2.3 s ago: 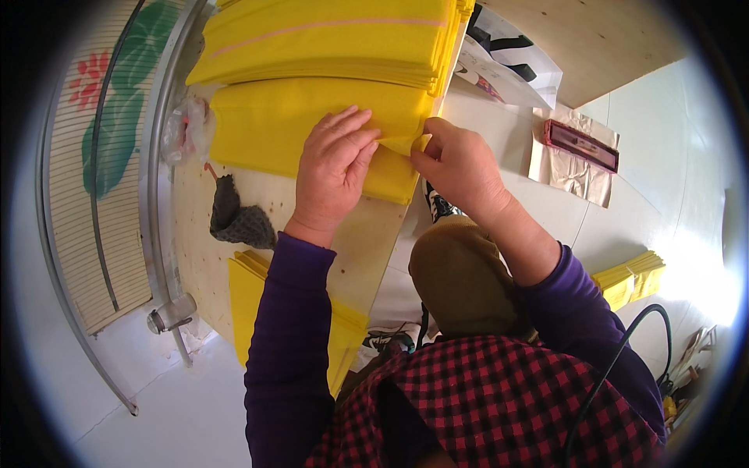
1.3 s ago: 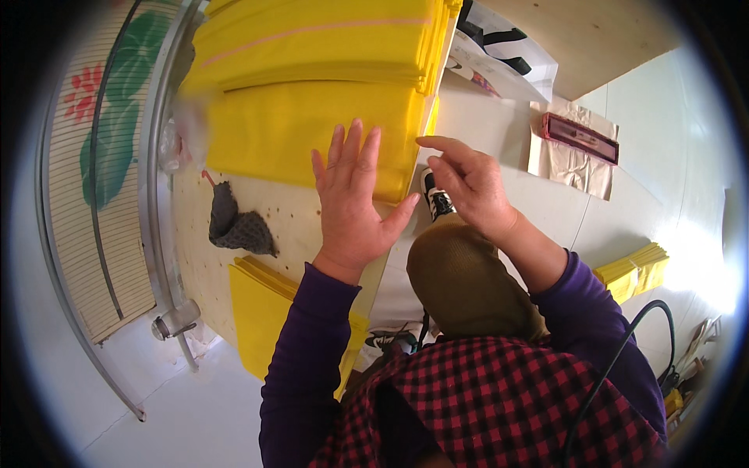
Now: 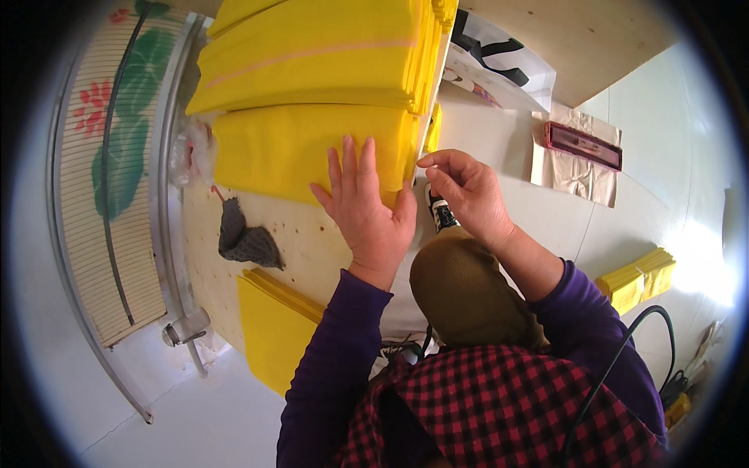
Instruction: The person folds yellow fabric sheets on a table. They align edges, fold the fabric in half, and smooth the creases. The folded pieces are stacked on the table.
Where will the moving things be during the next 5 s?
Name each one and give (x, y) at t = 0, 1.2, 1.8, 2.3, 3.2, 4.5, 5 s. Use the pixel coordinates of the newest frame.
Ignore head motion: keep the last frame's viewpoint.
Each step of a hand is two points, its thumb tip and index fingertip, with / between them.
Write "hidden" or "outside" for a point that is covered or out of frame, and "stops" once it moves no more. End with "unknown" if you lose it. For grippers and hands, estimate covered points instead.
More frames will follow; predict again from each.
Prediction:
folded yellow fabric sheet: (310, 150) (301, 149) (296, 151) stops
left hand: (405, 182)/(368, 139) (399, 138)/(381, 117) (391, 139)/(385, 126) (398, 148)/(384, 116) (382, 141)/(384, 128) stops
right hand: (430, 171)/(423, 167) (421, 158)/(413, 144) (411, 152)/(413, 150) (410, 146)/(410, 147) (410, 159)/(394, 141) (412, 148)/(414, 144) (404, 138)/(412, 141)

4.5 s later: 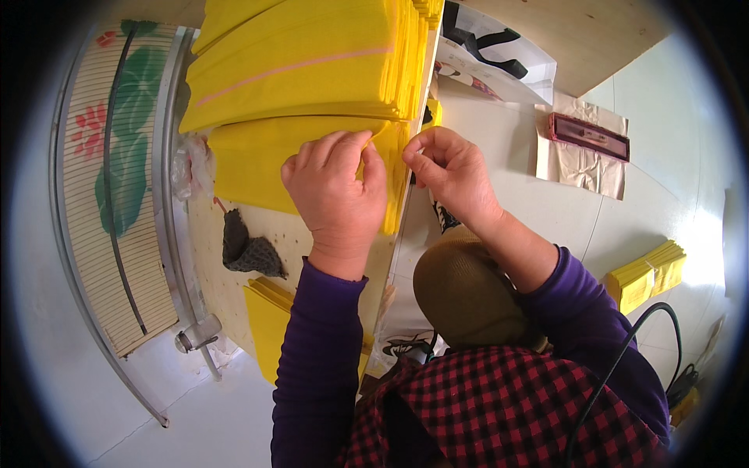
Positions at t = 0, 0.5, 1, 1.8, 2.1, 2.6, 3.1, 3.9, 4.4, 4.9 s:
folded yellow fabric sheet: (283, 159) (288, 160) (292, 161) (299, 164) (299, 164) (297, 161) (277, 177) stops
left hand: (366, 148)/(367, 135) (367, 149)/(367, 135) (370, 147)/(371, 133) (383, 152)/(384, 137) (386, 149)/(386, 131) (399, 166)/(375, 129) (367, 201)/(341, 160) (345, 175)/(317, 147) (346, 174)/(319, 149) (277, 168)/(278, 161)
right hand: (403, 155)/(405, 150) (394, 146)/(403, 148) (393, 142)/(396, 146) (395, 151)/(401, 156) (394, 150)/(402, 157) (410, 145)/(415, 153) (425, 153)/(419, 164) (449, 156)/(442, 169) (301, 183)/(289, 149) (295, 168)/(292, 132)

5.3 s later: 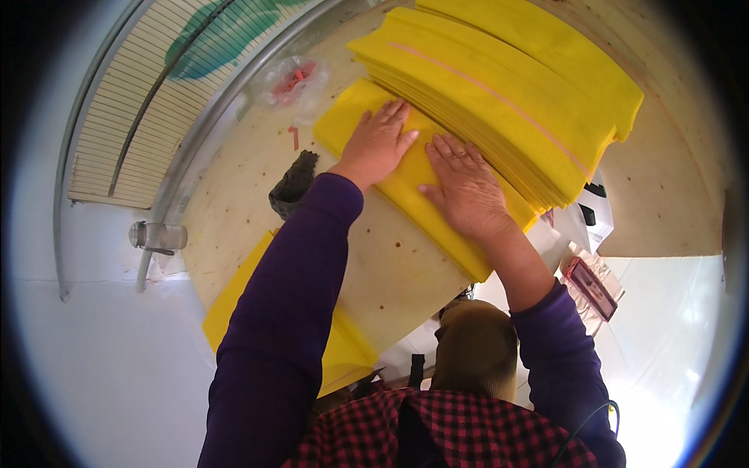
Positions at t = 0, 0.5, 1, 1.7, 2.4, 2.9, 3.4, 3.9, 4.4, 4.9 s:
dark gray knitted cloth: (291, 187) (291, 187) (291, 187) (291, 187) (291, 187) (310, 197) (306, 243) stops
yellow fabric sheet with pink stripe: (240, 292) (240, 292) (240, 292) (240, 292) (240, 292) (240, 292) (240, 292) (269, 347) (272, 339) (270, 341)
left hand: (415, 131)/(407, 103) (380, 105)/(367, 87) (341, 116)/(325, 83) (227, 406)/(213, 390) (233, 417)/(223, 404) (219, 395)/(214, 383) (222, 395)/(217, 385) (243, 372)/(242, 366) (233, 352)/(230, 344) (228, 351)/(226, 343)
right hand: (423, 186)/(435, 144) (422, 192)/(436, 145) (419, 188)/(434, 139) (433, 205)/(439, 163) (366, 285)/(377, 286) (323, 183)/(329, 165) (335, 177)/(353, 165) (317, 300)/(317, 287) (306, 289)/(308, 278) (307, 293)/(308, 279)

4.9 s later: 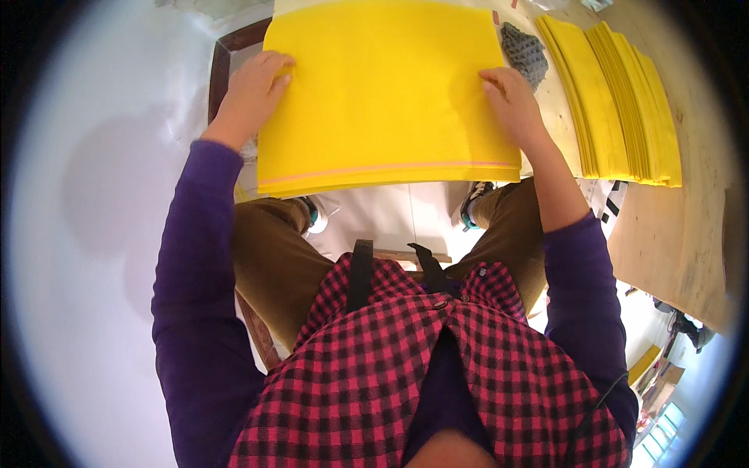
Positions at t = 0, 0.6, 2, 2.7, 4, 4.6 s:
left hand: (286, 74)/(289, 64) (274, 75)/(278, 66) (286, 102)/(291, 97) (271, 141)/(274, 115) (266, 142)/(266, 121) (263, 124)/(261, 105)
right hand: (487, 82)/(487, 75) (492, 101)/(490, 91) (505, 123)/(500, 114) (505, 126)/(505, 105) (530, 121)/(527, 107) (536, 109)/(513, 92)

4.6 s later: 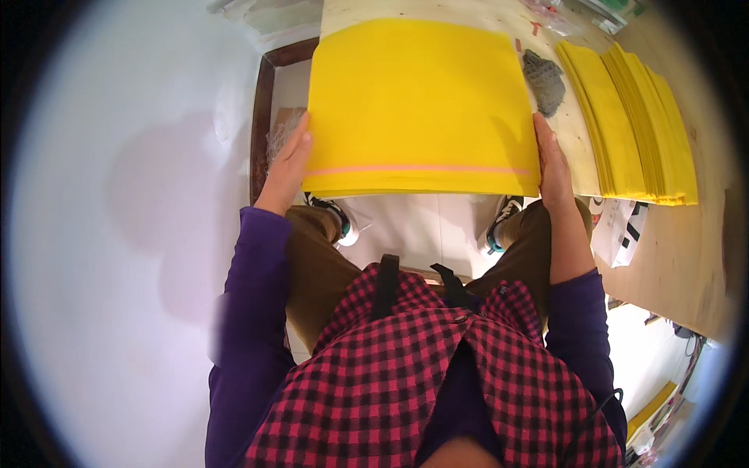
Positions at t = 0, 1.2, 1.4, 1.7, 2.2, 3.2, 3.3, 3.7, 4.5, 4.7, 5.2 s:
right hand: (553, 128)/(533, 114) (549, 139)/(535, 123) (534, 138)/(532, 123) (533, 141)/(531, 128) (527, 146)/(524, 138) (523, 145)/(523, 140) (524, 145)/(524, 138) (525, 148)/(524, 142) stops

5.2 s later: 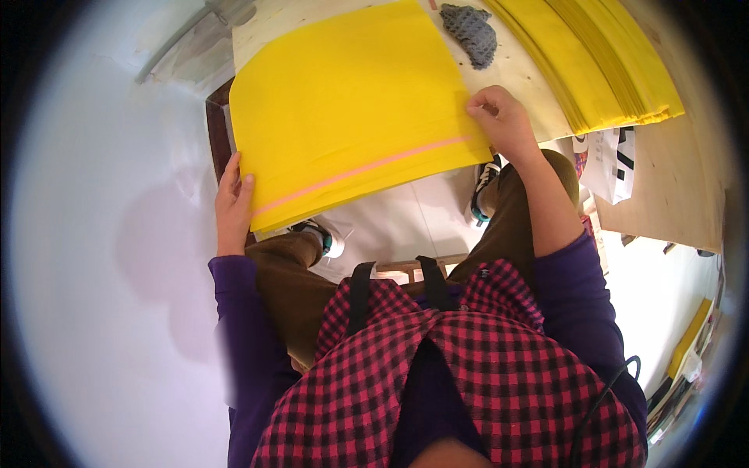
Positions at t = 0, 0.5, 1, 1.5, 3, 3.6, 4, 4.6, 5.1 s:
left hand: (250, 175)/(240, 154) (252, 177)/(241, 157) (254, 181)/(241, 158) (232, 177)/(217, 153) unknown
right hand: (470, 109)/(473, 106) (474, 111)/(476, 107) (476, 112)/(479, 108) (494, 103)/(483, 96) (480, 172)/(476, 137) (476, 166)/(474, 131) (481, 142)/(475, 111) (451, 89)/(457, 86) (472, 41)/(475, 29)

